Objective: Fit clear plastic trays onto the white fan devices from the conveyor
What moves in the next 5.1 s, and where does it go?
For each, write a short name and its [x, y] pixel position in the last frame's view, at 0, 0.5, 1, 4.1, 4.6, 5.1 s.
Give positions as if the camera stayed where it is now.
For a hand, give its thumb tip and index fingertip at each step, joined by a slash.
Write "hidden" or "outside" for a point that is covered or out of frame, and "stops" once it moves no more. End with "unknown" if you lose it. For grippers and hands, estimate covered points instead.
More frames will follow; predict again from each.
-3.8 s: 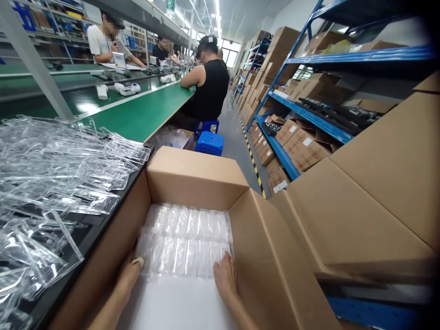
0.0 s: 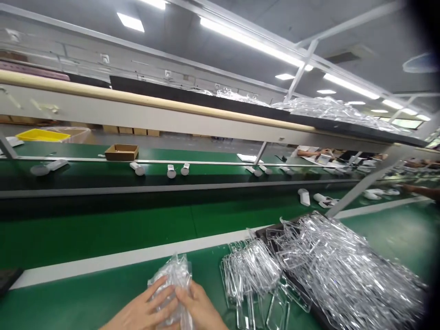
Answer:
bundle of bagged clear trays: [173, 291] [179, 281] [181, 287] [172, 313] [166, 319] [161, 325]
left hand: [167, 329]/[183, 325] [174, 314]/[189, 304] [175, 316]/[187, 305] [109, 308]/[108, 282] unknown
right hand: [176, 289]/[170, 284] [177, 279]/[173, 276] [172, 278]/[171, 276] unknown

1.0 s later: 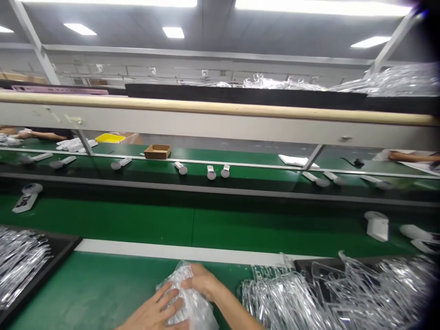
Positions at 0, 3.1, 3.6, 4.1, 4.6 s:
bundle of bagged clear trays: [187, 299] [174, 324] [170, 326] [167, 328] [173, 326]
empty clear plastic bag: hidden hidden hidden outside [152, 329]
left hand: [177, 329]/[190, 323] [123, 293]/[126, 270] unknown

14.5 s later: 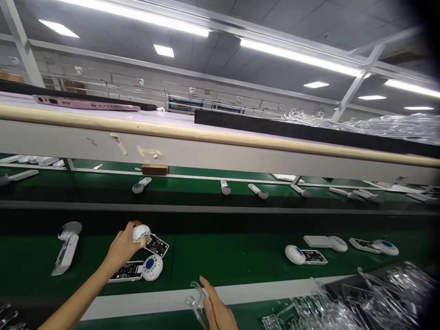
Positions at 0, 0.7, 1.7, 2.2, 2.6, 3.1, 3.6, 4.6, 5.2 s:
white handheld fan: [149, 239] [181, 305] [183, 260] [188, 251] stops
white handheld fan: [137, 270] [137, 270] [137, 270] [118, 255] [102, 243] [130, 326] outside outside outside
clear plastic tray: [197, 303] [184, 286] [193, 265] hidden hidden hidden hidden hidden hidden
left hand: [148, 237]/[141, 228] [177, 246]/[173, 241] [159, 252]/[155, 245] unknown
right hand: [205, 296]/[199, 278] [190, 301]/[196, 262] [207, 247]/[199, 266] outside outside outside outside/[201, 319] outside [205, 313]/outside

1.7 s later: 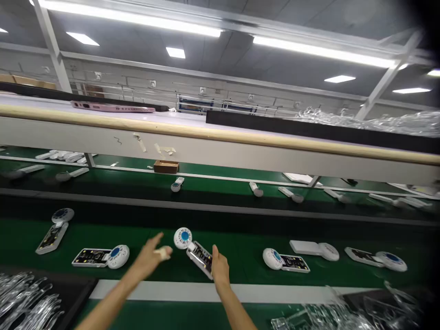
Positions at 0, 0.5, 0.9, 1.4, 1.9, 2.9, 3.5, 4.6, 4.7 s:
white handheld fan: [194, 251] [199, 243] stops
white handheld fan: [102, 258] [117, 241] [123, 234] [145, 326] outside outside outside [126, 252] [126, 252]
white handheld fan: [285, 261] [285, 261] [285, 261] [285, 261] [285, 261] [285, 261] [285, 261] [168, 281] [163, 293]
clear plastic tray: hidden outside outside outside [206, 325] outside outside [126, 263] [126, 263]
right hand: [216, 243]/[209, 260] outside outside/[203, 320] outside/[229, 329] outside/[209, 311] outside/[182, 326] [214, 303]/[203, 328] outside outside

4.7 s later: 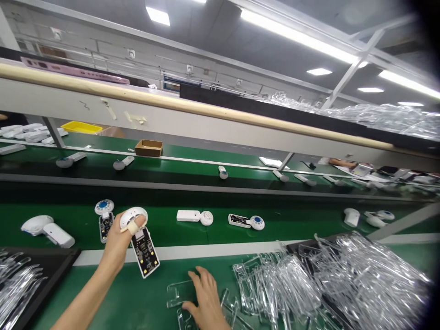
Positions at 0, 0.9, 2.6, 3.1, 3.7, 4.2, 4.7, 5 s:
white handheld fan: [140, 240] [147, 259] [86, 219] [86, 219] [86, 219] [86, 219] hidden hidden
white handheld fan: [195, 216] [195, 216] [148, 212] [168, 246] [162, 254] [160, 265] [89, 209] [89, 209]
white handheld fan: [247, 222] [247, 222] [247, 222] [247, 222] [247, 222] [247, 222] [247, 222] [149, 227]
clear plastic tray: [181, 293] [149, 277] [92, 226] [92, 226] [92, 226] [92, 226] hidden hidden
clear plastic tray: hidden hidden hidden [171, 264] [175, 267] [174, 272] hidden hidden
left hand: [144, 217]/[137, 212] [145, 237]/[143, 232] [161, 216]/[159, 202] [159, 228]/[171, 227] [176, 248]/[177, 242] [172, 253]/[168, 247] [149, 214]/[143, 201] [156, 233]/[165, 217]
right hand: [188, 304]/[186, 276] [160, 277]/[164, 248] unknown

